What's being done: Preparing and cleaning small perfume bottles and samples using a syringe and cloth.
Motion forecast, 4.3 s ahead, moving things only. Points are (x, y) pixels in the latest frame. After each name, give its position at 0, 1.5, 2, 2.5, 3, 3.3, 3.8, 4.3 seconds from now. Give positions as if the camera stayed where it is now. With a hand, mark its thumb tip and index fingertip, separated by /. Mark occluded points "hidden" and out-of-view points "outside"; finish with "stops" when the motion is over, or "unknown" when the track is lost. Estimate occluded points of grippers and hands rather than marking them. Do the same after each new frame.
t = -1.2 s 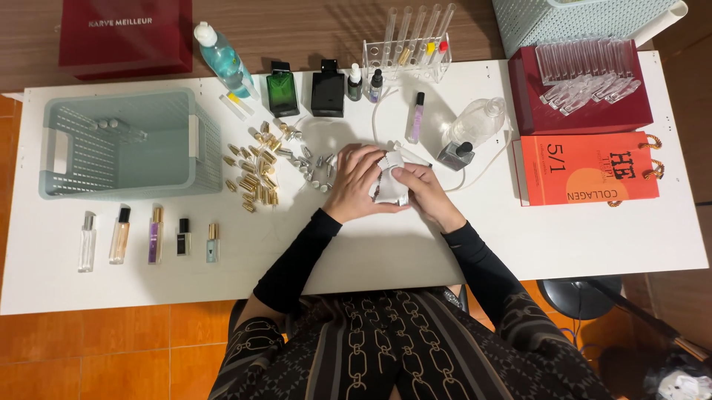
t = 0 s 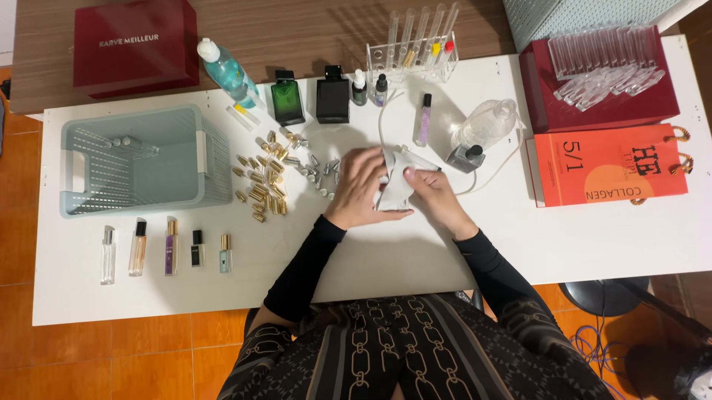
white cleaning cloth: (397, 181) (407, 169) (407, 172) (410, 174) (408, 175) (411, 172) (410, 173) (406, 176)
right hand: (410, 173)/(398, 187) (409, 172)/(391, 180) (411, 171)/(393, 173) (412, 170)/(392, 174) (410, 173)/(391, 177) (414, 170)/(392, 176) (418, 166)/(394, 171) (410, 170)/(389, 174)

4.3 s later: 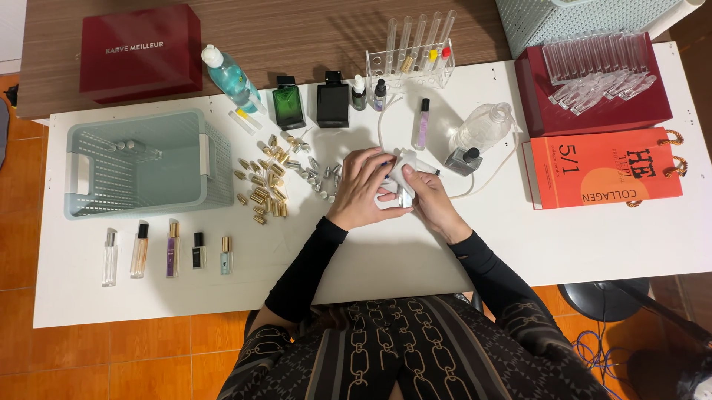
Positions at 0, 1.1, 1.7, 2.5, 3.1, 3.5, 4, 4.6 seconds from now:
white cleaning cloth: (404, 174) (397, 169) (398, 175) (401, 170) (396, 180) (396, 185) (397, 217) (400, 229)
small clear glass perfume bottle with silver cap: (404, 193) (381, 164) (383, 167) (392, 171) (387, 174) (385, 166) (394, 224) (400, 242)
left hand: (407, 207)/(393, 163) (385, 185)/(372, 137) (385, 191)/(381, 144) (394, 193)/(392, 150) (388, 191)/(389, 155) (392, 186)/(381, 145) (394, 228)/(404, 191) (409, 254)/(397, 207)
right hand: (409, 168)/(387, 172) (394, 187)/(389, 178) (394, 187)/(391, 164) (398, 178)/(403, 160) (394, 183)/(388, 178) (414, 183)/(398, 166) (402, 216)/(397, 218) (405, 221)/(395, 221)

